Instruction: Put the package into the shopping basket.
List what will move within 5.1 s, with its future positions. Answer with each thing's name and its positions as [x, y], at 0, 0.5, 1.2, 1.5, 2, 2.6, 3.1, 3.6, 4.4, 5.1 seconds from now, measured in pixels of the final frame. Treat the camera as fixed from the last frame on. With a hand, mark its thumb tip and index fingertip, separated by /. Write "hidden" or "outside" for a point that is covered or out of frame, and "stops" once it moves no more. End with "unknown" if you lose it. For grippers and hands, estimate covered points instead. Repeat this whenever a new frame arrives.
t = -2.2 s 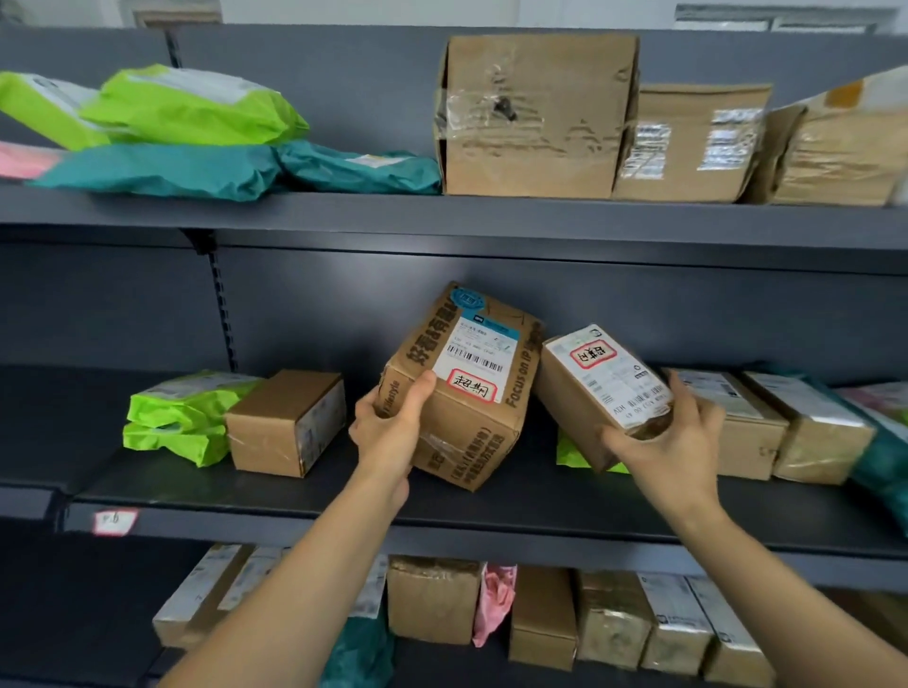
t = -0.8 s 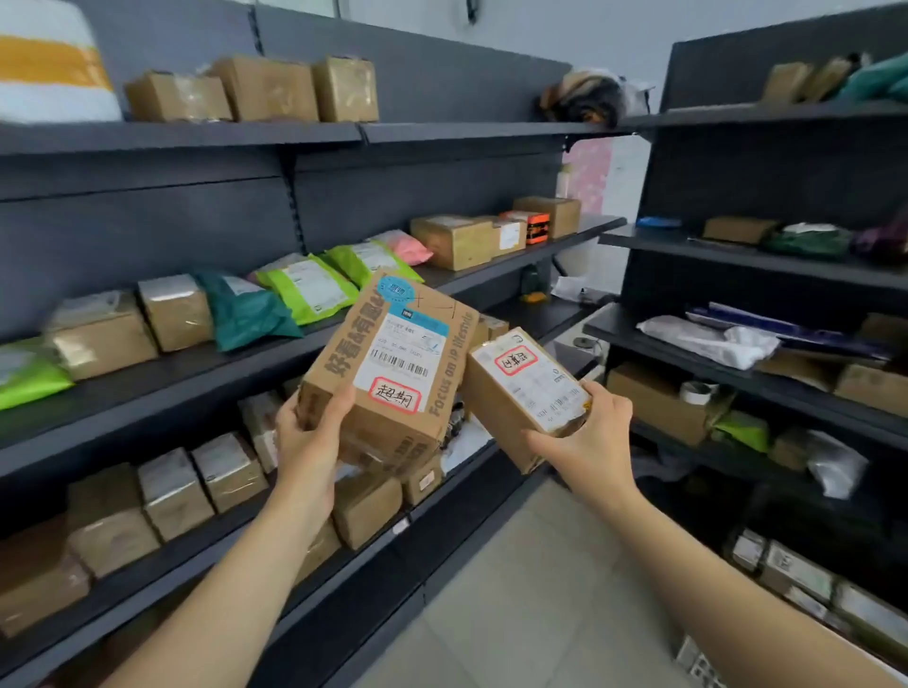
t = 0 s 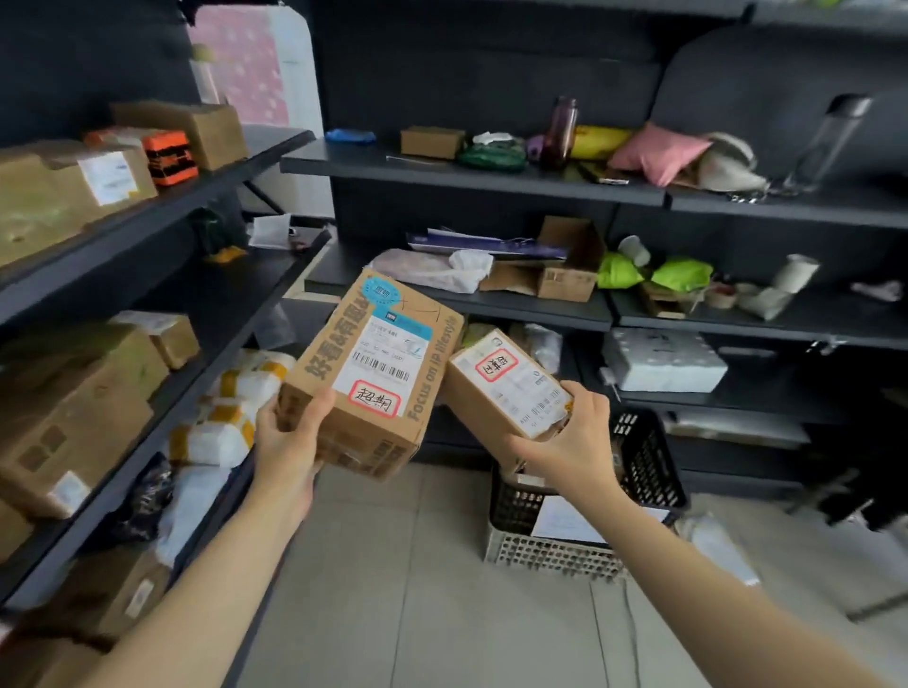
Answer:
printed cardboard box with blue sticker: [373, 372] [476, 341] [599, 350] [620, 400] [636, 443] [626, 456] [609, 455] [609, 455] [621, 470] [631, 476]
small cardboard box with large white label: [504, 394] [603, 357] [677, 363] [676, 394] [665, 433] [642, 446] [610, 428] [622, 437] [647, 438] [655, 432]
left hand: [329, 388]/[304, 382] [440, 352]/[412, 348] [565, 361]/[544, 358] [600, 406]/[577, 407] [614, 445]/[601, 442] [598, 457]/[598, 463] [563, 481]/[569, 459] [572, 482]/[563, 466] [617, 474]/[583, 461] [607, 463]/[592, 482]
right hand: [506, 436]/[554, 379] [603, 389]/[649, 351] [680, 378]/[709, 358] [676, 398]/[704, 395] [660, 444]/[690, 428] [639, 458]/[667, 440] [609, 444]/[630, 422] [624, 446]/[640, 430] [649, 448]/[668, 434] [662, 433]/[677, 429]

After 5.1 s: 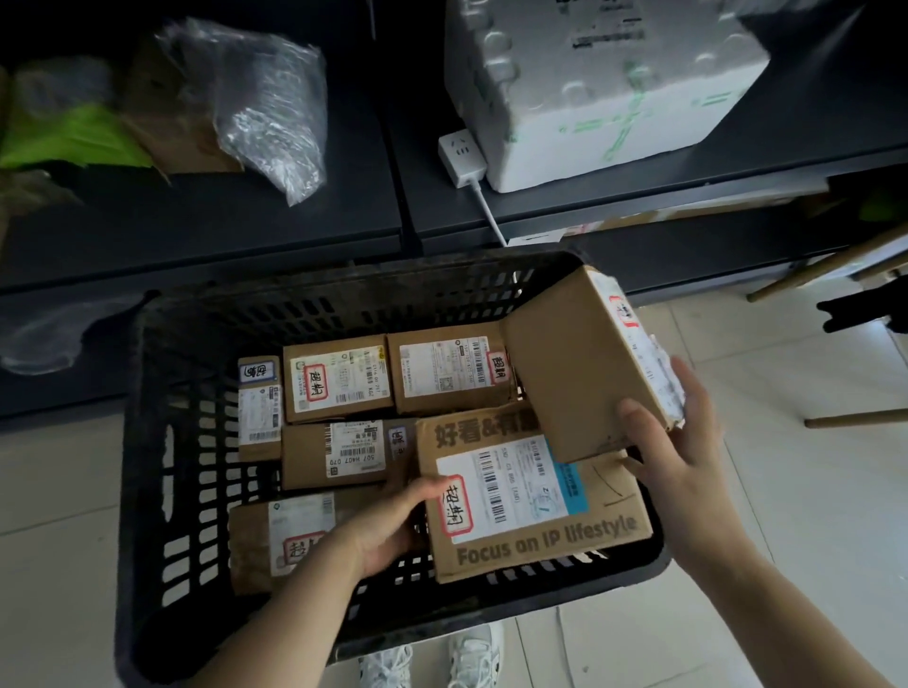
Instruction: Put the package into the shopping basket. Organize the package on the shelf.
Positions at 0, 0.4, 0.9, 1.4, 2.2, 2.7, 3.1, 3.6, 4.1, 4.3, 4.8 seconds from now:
printed cardboard box with blue sticker: [528, 489] [494, 475] [493, 480] [488, 479] [488, 479] [488, 479] hidden hidden hidden hidden hidden
small cardboard box with large white label: [593, 362] [535, 395] [535, 404] [413, 386] [226, 393] outside hidden hidden hidden hidden hidden
left hand: [461, 489]/[448, 463] [446, 468]/[432, 449] [430, 459]/[412, 416] [226, 466]/[218, 427] [117, 483]/[108, 430] unknown
right hand: [622, 415]/[662, 348] [542, 433]/[593, 370] [533, 466]/[605, 383] [402, 451]/[467, 376] [214, 454]/[257, 367] outside unknown

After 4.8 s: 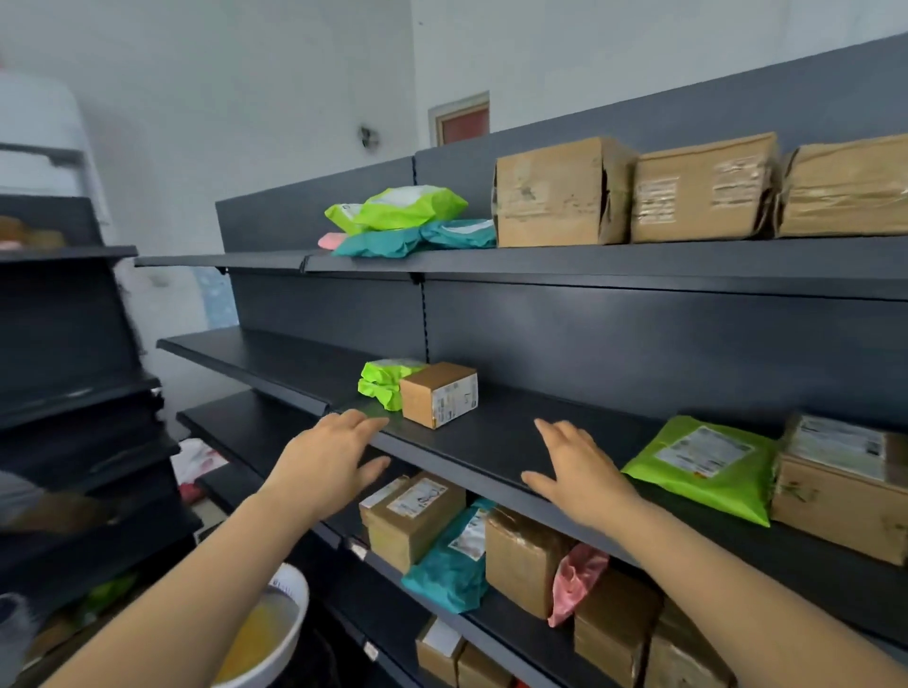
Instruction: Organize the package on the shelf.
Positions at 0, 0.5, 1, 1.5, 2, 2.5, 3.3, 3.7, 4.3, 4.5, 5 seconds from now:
small brown box with red-bordered sticker on its end: [438, 394] [438, 394] [438, 396] [499, 413] [503, 381] [503, 383] [513, 411] [513, 413] [600, 426] stops
left hand: [393, 450]/[391, 407] [392, 382]/[392, 349] [384, 384]/[399, 362] [415, 395]/[418, 370] [460, 418]/[471, 344] [477, 390]/[483, 364] [496, 381]/[500, 407] [498, 380]/[499, 408] [502, 389]/[509, 392] [488, 376]/[493, 376] [388, 370]/[390, 360]
right hand: [520, 465]/[536, 409] [442, 405]/[449, 357] [392, 404]/[411, 370] [449, 394]/[482, 372] [514, 361]/[496, 378] [517, 350]/[513, 371] [504, 380]/[519, 378] [491, 381]/[520, 380] [556, 416]/[601, 392] [549, 396]/[601, 383] [421, 382]/[448, 355]

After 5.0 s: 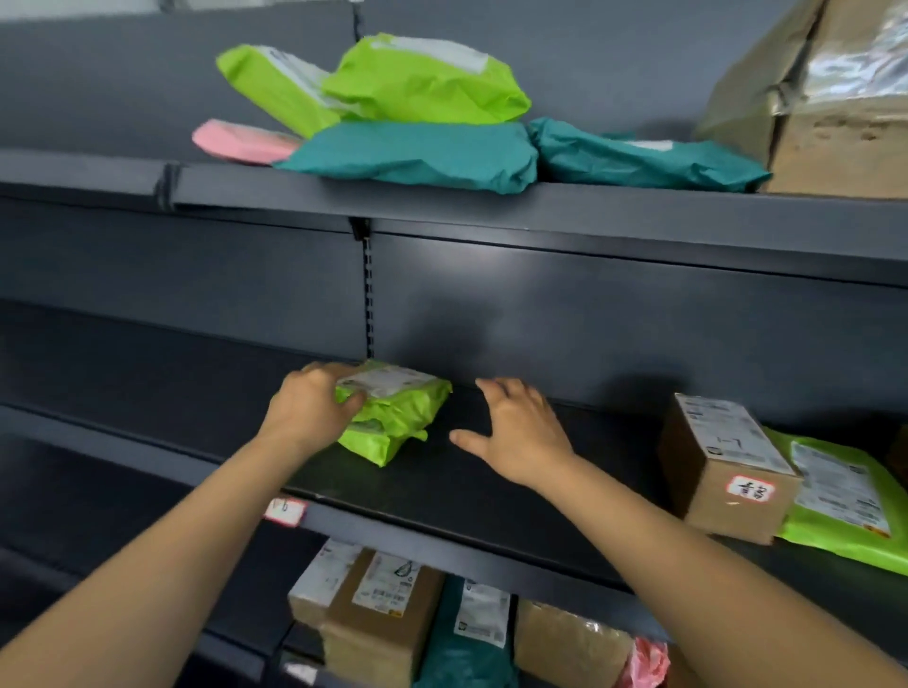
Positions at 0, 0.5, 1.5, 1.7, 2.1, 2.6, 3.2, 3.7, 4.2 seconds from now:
crumpled lime green mailer: [396, 392] [396, 392] [508, 426] [514, 425] [567, 420] [545, 455] [559, 466] stops
boxy lime green mailer: [375, 437] [375, 437] [383, 412] [402, 412] [443, 417] [449, 425] [440, 429] stops
left hand: [361, 399]/[354, 376] [358, 387]/[339, 372] [369, 423]/[338, 412] [378, 428]/[362, 421] [411, 433]/[393, 429] [420, 430]/[407, 413] [351, 461]/[353, 427] [217, 568]/[239, 535] [296, 650]/[312, 604]
right hand: [450, 426]/[478, 370] [406, 390]/[439, 380] [558, 448]/[548, 419] [579, 453]/[567, 427] [639, 439]/[618, 410] [583, 458]/[556, 428] [490, 499]/[479, 466] [355, 612]/[355, 577] [363, 676]/[388, 608]

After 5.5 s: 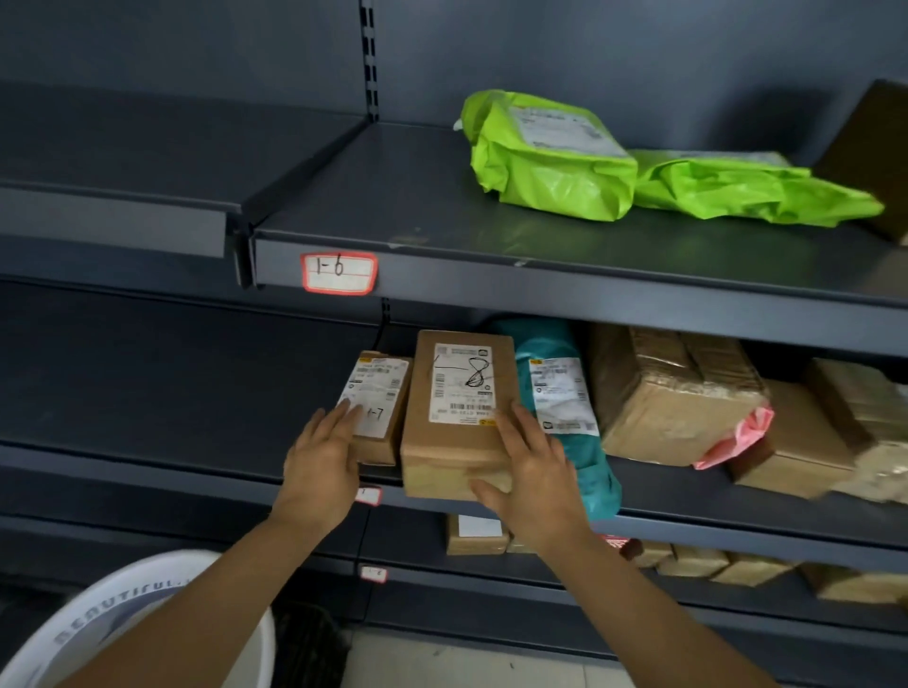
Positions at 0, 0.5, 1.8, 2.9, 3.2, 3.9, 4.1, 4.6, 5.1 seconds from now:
taped cardboard box marked 1-7: [674, 396] [674, 396] [734, 443] [735, 435] [758, 430] [692, 429] [691, 453] [731, 447] [723, 435]
pink mailer with white label: [738, 436] [738, 436] [738, 436] [738, 436] [738, 436] [738, 436] [738, 436] [738, 436] [766, 401]
teal mailer with white label: [560, 411] [560, 411] [560, 411] [569, 426] [579, 422] stops
left hand: [348, 448]/[356, 401] [505, 451]/[495, 422] [705, 433]/[656, 413] [621, 482]/[600, 412] [765, 423]/[661, 390] [662, 471]/[605, 441] [693, 545]/[612, 442] [696, 507]/[638, 421] [692, 429]/[684, 365]
right hand: [467, 474]/[493, 403] [574, 507]/[599, 461] [788, 469]/[783, 460] [818, 453]/[788, 446] [791, 444]/[778, 411] [742, 499]/[725, 437] [741, 495]/[751, 434] [773, 493]/[763, 431] [778, 433]/[761, 413]

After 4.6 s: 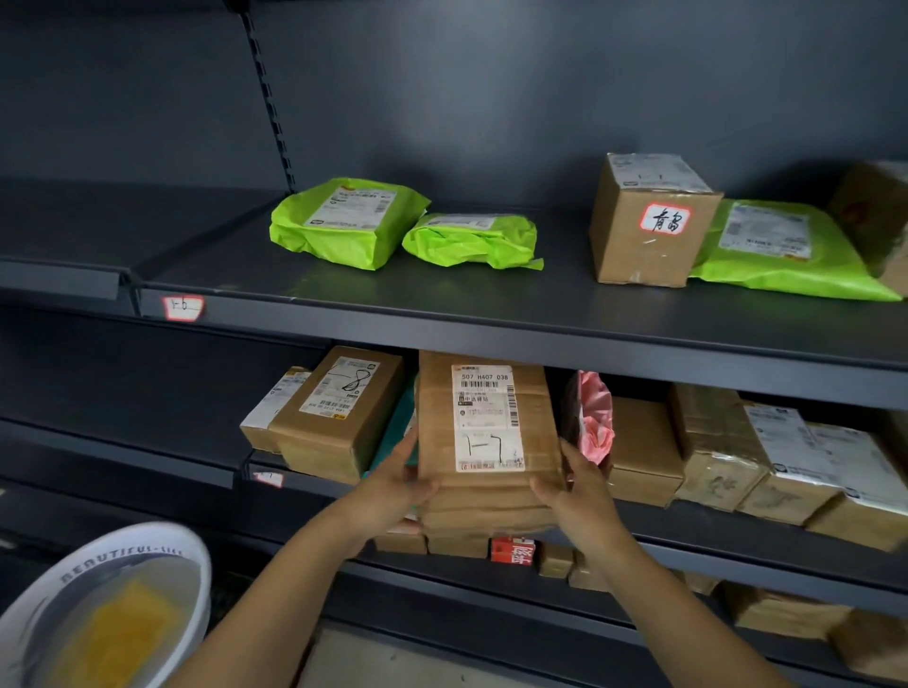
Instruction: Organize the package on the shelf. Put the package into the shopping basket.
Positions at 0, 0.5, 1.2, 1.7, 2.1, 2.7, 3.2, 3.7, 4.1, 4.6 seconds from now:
taped cardboard box marked 1-7: [487, 440] [511, 434] [509, 430] [511, 427] [511, 427] [511, 427] hidden hidden hidden hidden
pink mailer with white label: [590, 416] [594, 410] [605, 427] [647, 449] [691, 478] outside hidden hidden hidden hidden
left hand: [444, 483]/[427, 418] [482, 428]/[483, 377] [495, 456]/[490, 402] [502, 461]/[491, 398] [599, 504]/[590, 439] outside unknown
right hand: [525, 480]/[544, 432] [570, 437]/[575, 422] [628, 452]/[622, 447] [677, 491]/[680, 486] [724, 524]/[726, 522] outside unknown

